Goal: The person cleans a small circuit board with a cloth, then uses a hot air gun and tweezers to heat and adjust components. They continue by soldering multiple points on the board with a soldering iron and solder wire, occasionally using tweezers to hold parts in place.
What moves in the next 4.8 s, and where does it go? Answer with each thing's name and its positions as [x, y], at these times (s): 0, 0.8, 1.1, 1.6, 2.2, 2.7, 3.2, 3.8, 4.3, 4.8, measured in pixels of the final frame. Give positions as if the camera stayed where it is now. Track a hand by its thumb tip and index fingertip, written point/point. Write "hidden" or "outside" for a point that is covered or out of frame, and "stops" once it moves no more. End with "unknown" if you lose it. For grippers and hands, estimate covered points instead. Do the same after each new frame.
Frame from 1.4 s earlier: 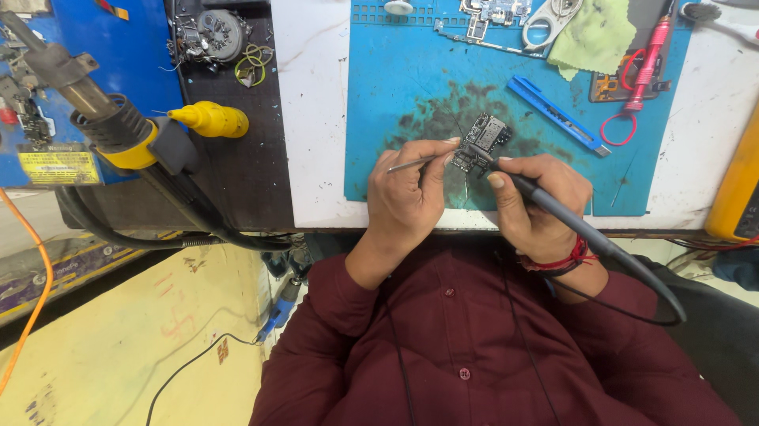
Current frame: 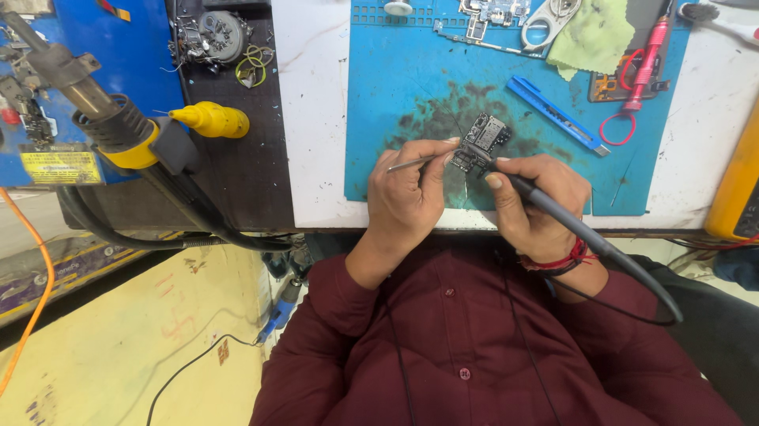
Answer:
small black circuit board: [480, 143] [480, 143] [480, 143] [480, 143] [480, 143] [480, 143] [480, 143] [469, 155] [471, 150] [469, 148]
gray soldering iron: [542, 200] [541, 202] [541, 203] [540, 204] [539, 205] [539, 204] [537, 205] [504, 184] [522, 175] [544, 195]
metal tweezers: [420, 160] [420, 159] [420, 160] [419, 160] [420, 159] [419, 159] [419, 159] [390, 159] [404, 157] [414, 154]
left hand: [449, 153]/[452, 143] [449, 153]/[452, 142] [449, 153]/[452, 142] [449, 153]/[452, 142] [450, 153]/[452, 143] [450, 153]/[452, 143] [449, 153]/[451, 142] [421, 151]/[417, 141] [434, 149]/[436, 138] [442, 145]/[445, 135]
right hand: [487, 173]/[504, 164] [484, 177]/[501, 169] [484, 178]/[502, 169] [484, 177]/[501, 169] [485, 177]/[500, 168] [484, 177]/[500, 169] [486, 176]/[499, 170] [501, 176]/[474, 134] [490, 160]/[523, 120] [497, 163]/[503, 160]

